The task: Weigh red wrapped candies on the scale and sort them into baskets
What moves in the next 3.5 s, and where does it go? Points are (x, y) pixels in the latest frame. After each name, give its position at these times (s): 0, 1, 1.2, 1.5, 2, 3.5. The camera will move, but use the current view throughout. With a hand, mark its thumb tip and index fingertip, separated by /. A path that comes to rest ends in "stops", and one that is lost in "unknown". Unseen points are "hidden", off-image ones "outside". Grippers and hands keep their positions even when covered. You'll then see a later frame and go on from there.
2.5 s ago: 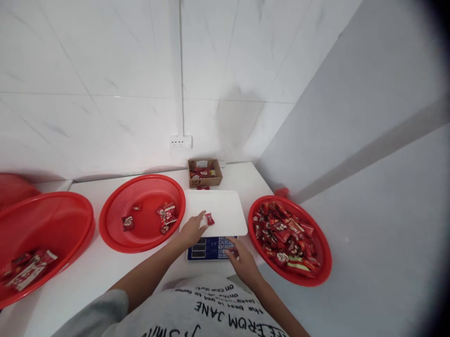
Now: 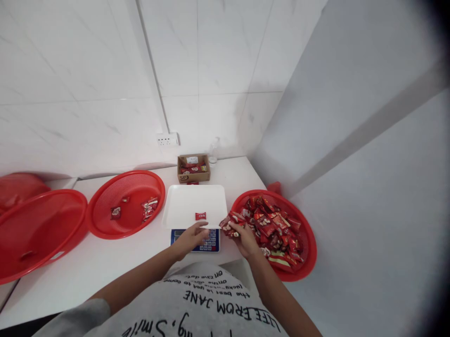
dark red candy packet: (225, 223) (184, 214) stops
bright red candy packet: (237, 218) (213, 209) stops
dark red and gold candy packet: (231, 231) (213, 226) (206, 212) (196, 204) stops
left hand: (209, 231)/(210, 225) (180, 229)/(181, 227) (182, 230)/(182, 229) (185, 236)/(185, 233) (188, 237)/(188, 235) (185, 239)/(185, 237)
right hand: (231, 223)/(232, 212) (207, 220)/(211, 219) (204, 214)/(207, 209) (233, 217)/(236, 210) (236, 226)/(235, 223) (240, 228)/(238, 226)

